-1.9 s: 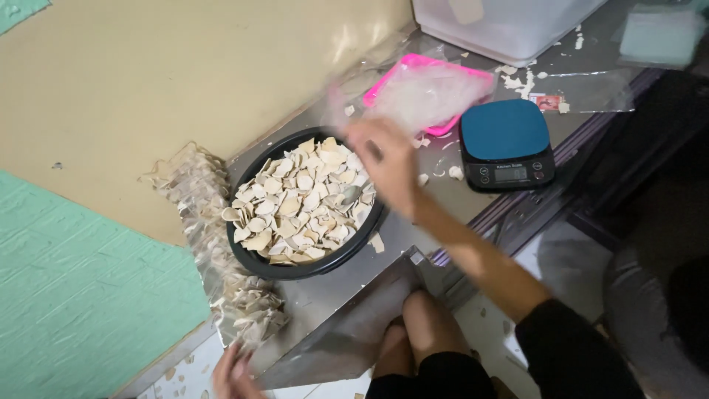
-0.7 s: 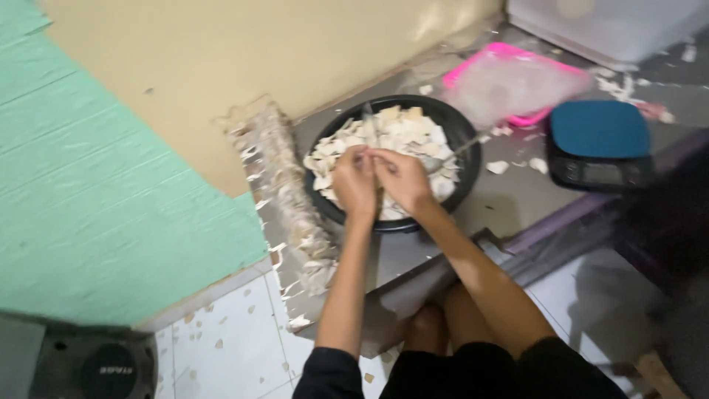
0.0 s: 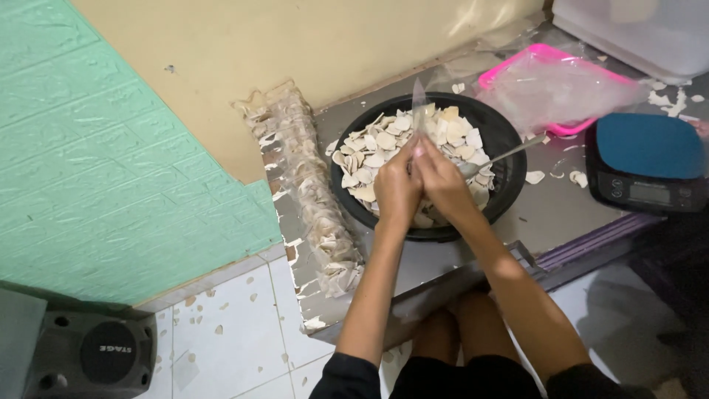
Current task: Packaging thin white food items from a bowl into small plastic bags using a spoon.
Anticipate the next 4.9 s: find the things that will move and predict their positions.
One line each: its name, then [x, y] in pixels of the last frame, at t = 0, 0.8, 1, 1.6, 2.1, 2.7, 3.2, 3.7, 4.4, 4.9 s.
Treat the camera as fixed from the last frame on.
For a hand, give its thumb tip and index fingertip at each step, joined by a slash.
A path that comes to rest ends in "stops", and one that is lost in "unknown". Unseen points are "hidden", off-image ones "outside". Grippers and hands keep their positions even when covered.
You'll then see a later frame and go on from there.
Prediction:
small clear plastic bag: [419, 115] [413, 133] [404, 144] [413, 161] [425, 161] [420, 155] [413, 172] [384, 166] stops
metal spoon: [498, 157] [498, 157] [498, 157] [498, 157] [498, 157] [498, 157] [498, 157] [481, 164] [465, 164] hidden
left hand: [423, 156]/[421, 138] [408, 143]/[393, 122] [392, 148]/[403, 138] [432, 168]/[424, 156] [443, 177]/[438, 171] [436, 163]/[425, 142] [395, 151]/[391, 124] [361, 156]/[353, 139] [361, 154]/[358, 140] [363, 155]/[360, 140]
right hand: [415, 150]/[417, 139] [423, 166]/[418, 162] [433, 151]/[419, 149] [471, 135]/[411, 140] [491, 133]/[423, 133] [480, 138]/[421, 127] [463, 137]/[396, 149] [485, 163]/[488, 157] [483, 166]/[488, 164] [437, 190]/[468, 191]

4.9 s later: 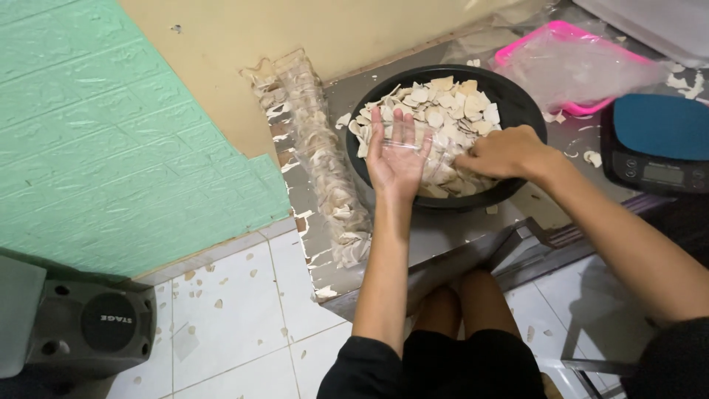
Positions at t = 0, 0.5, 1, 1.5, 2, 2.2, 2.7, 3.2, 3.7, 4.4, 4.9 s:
metal spoon: hidden hidden hidden hidden hidden hidden [440, 104] [430, 130] [452, 116] [473, 159] hidden
left hand: [379, 125]/[376, 110] [376, 124]/[377, 110] [378, 124]/[376, 110] [372, 123]/[375, 114] [378, 122]/[392, 114] [379, 124]/[402, 115] [373, 129]/[391, 120] [371, 129]/[383, 119] [366, 132]/[381, 115] stops
right hand: [453, 163]/[482, 166] [455, 177]/[485, 168] [470, 147]/[504, 156] [477, 117]/[505, 135] [426, 128]/[483, 128] [412, 117]/[472, 123] [474, 89]/[469, 92] [456, 121]/[443, 124] [483, 108]/[473, 109] [487, 158]/[499, 160] [436, 167]/[457, 168]

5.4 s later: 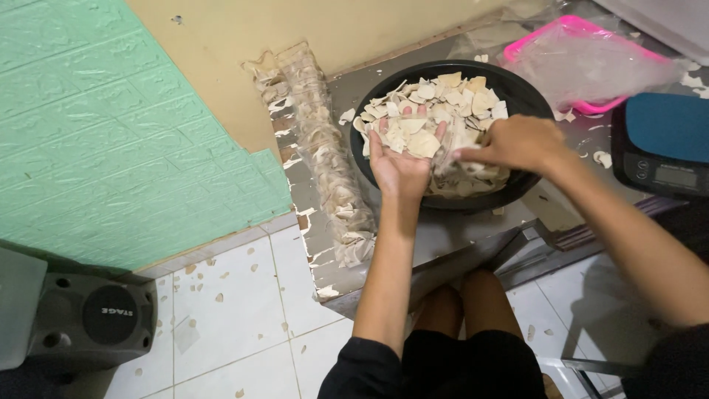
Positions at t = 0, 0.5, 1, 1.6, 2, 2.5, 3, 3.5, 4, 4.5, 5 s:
small clear plastic bag: [409, 136] [410, 138] [411, 135] [410, 133] [416, 134] [422, 134] [421, 130] [418, 137] [431, 134] [425, 134] [417, 132]
metal spoon: hidden hidden hidden [463, 122] [473, 82] [469, 169] [402, 113] [384, 123] [426, 90] [489, 125] [500, 140]
left hand: [370, 128]/[385, 118] [372, 130]/[382, 120] [378, 129]/[405, 112] [364, 131]/[421, 107] [377, 123]/[416, 110] [379, 125]/[422, 107] [393, 120]/[423, 110] [407, 116]/[426, 113] [403, 119]/[429, 109] [387, 128]/[422, 109] [382, 139]/[411, 112]
right hand: [457, 157]/[488, 161] [473, 123]/[535, 149] [416, 114]/[485, 129] [495, 114]/[480, 112] [515, 93]/[491, 87] [483, 163]/[495, 166] [445, 109]/[403, 108] [401, 126]/[396, 127] [456, 96]/[431, 90] [530, 119]/[496, 119] [517, 138]/[502, 136]

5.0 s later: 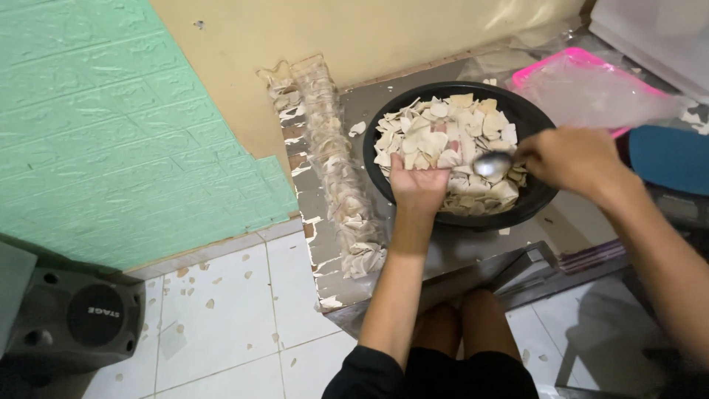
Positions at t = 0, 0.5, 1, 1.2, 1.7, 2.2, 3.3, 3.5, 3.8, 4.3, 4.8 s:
small clear plastic bag: [428, 149] [426, 151] [428, 151] [426, 150] [426, 153] [428, 153] [428, 148] [430, 147] [430, 143] [482, 177] [477, 191]
metal spoon: [510, 161] [502, 161] [531, 162] [554, 155] hidden hidden [498, 144] [483, 180] [479, 179] hidden hidden
left hand: [393, 153]/[422, 129] [392, 149]/[419, 128] [391, 143]/[420, 127] [390, 145]/[420, 130] [389, 146]/[418, 130] [391, 148]/[420, 132] [391, 151]/[429, 134] [389, 149]/[420, 124] [392, 144]/[418, 127] [446, 186]/[460, 164] [446, 211]/[462, 179]
right hand: [527, 160]/[511, 156] [523, 158]/[526, 163] [460, 167]/[479, 171] [465, 169]/[490, 171] [483, 168]/[507, 172] [504, 126]/[540, 151] [514, 136]/[516, 150] [485, 139]/[501, 156] [466, 140]/[461, 138] [528, 120]/[505, 113] [523, 192]/[519, 183]

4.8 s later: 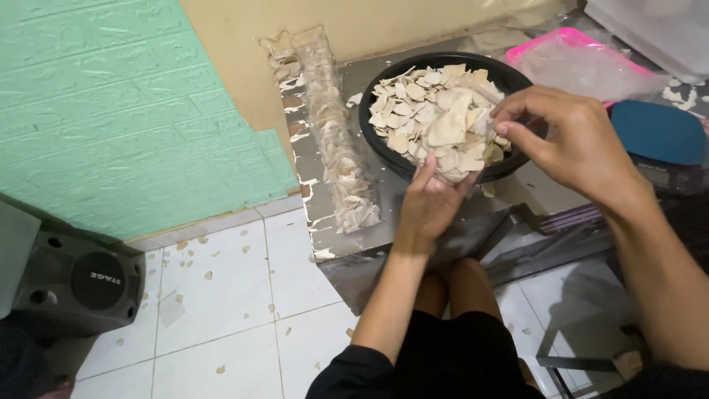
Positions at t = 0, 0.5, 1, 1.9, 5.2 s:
small clear plastic bag: [460, 135] [459, 141] [457, 151] [264, 117] hidden
left hand: [432, 156]/[448, 130] [445, 172]/[429, 134] [462, 187]/[436, 139] [274, 136]/[262, 125] [327, 197]/[319, 179]
right hand: [499, 130]/[495, 121] [496, 148]/[503, 98] [457, 169]/[461, 126] [465, 142]/[459, 138] [619, 30]/[617, 26]

